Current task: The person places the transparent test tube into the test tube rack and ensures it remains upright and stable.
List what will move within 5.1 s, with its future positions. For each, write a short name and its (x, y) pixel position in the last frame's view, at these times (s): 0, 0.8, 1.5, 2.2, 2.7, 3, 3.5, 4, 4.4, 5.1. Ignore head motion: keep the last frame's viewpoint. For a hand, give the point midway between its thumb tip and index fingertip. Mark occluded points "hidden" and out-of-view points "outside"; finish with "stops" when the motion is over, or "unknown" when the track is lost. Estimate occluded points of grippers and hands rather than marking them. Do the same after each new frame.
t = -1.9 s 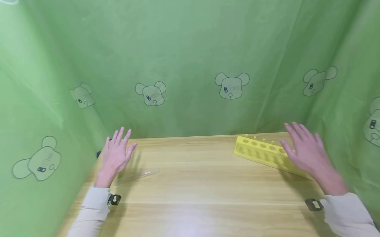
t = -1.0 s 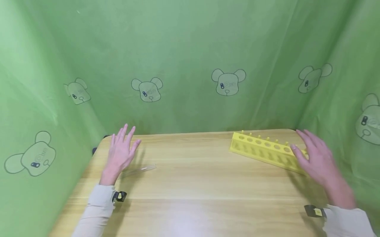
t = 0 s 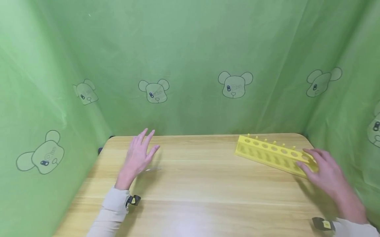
left hand: (166, 138) (182, 142) (190, 144) (203, 141) (209, 142) (214, 141) (225, 140) (233, 140) (238, 140) (248, 142)

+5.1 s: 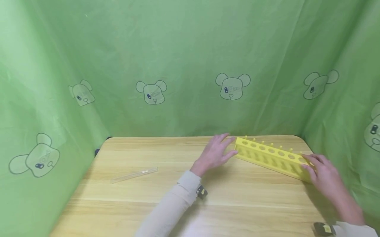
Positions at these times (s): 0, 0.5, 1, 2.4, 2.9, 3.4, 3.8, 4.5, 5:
yellow test tube rack: (273, 157) (273, 157) (273, 157) (273, 159) (272, 159) (271, 159) (267, 158) (259, 156) (253, 154)
left hand: (246, 143) (253, 144) (260, 146) (264, 147) (264, 146) (262, 146) (259, 146) (250, 145) (245, 144)
right hand: (310, 158) (310, 158) (311, 158) (313, 160) (312, 159) (309, 159) (306, 158) (295, 155) (288, 153)

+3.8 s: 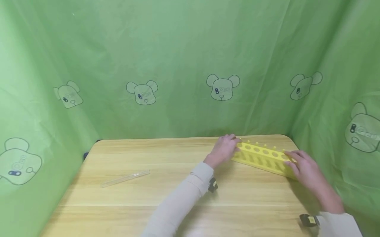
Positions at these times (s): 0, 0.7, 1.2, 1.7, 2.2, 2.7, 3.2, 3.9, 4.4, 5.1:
yellow test tube rack: (257, 157) (249, 155) (243, 153) (236, 151) (229, 151) (223, 150) (217, 150) (209, 150) (204, 150) (198, 151)
left hand: (250, 145) (241, 144) (235, 144) (229, 143) (223, 143) (217, 143) (211, 144) (203, 144) (198, 145) (191, 146)
right hand: (293, 156) (283, 154) (276, 152) (269, 150) (261, 148) (255, 147) (247, 146) (239, 144) (234, 144) (227, 145)

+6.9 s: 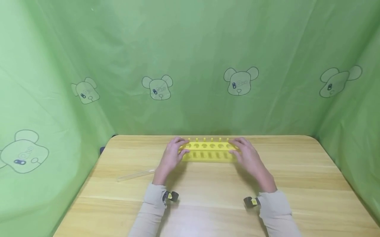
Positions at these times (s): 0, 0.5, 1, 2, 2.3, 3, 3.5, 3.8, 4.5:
left hand: (198, 145) (193, 143) (186, 144) (173, 155) (171, 158) (170, 164) (167, 169) stops

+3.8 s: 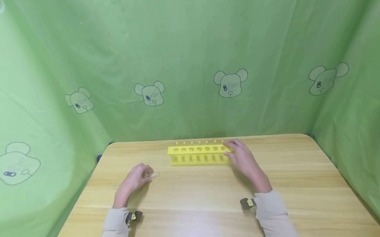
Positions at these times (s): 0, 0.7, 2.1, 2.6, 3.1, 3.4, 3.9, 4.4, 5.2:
transparent test tube: (138, 181) (137, 181) (136, 174) (136, 170) (139, 163) (142, 158) (146, 151) (151, 146) (154, 140)
left hand: (162, 175) (162, 176) (161, 166) (160, 161) (160, 154) (160, 149) (161, 144) (164, 140) (163, 132)

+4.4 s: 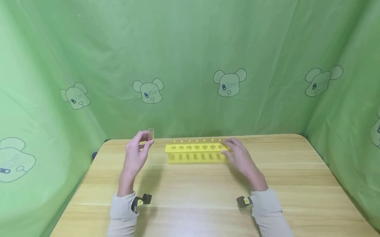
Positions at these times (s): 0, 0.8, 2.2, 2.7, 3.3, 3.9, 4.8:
transparent test tube: (149, 144) (153, 138) (162, 133) (165, 131) (170, 131) (174, 131) (177, 131)
left hand: (163, 138) (162, 130) (170, 122) (173, 121) (178, 121) (182, 121) (185, 121)

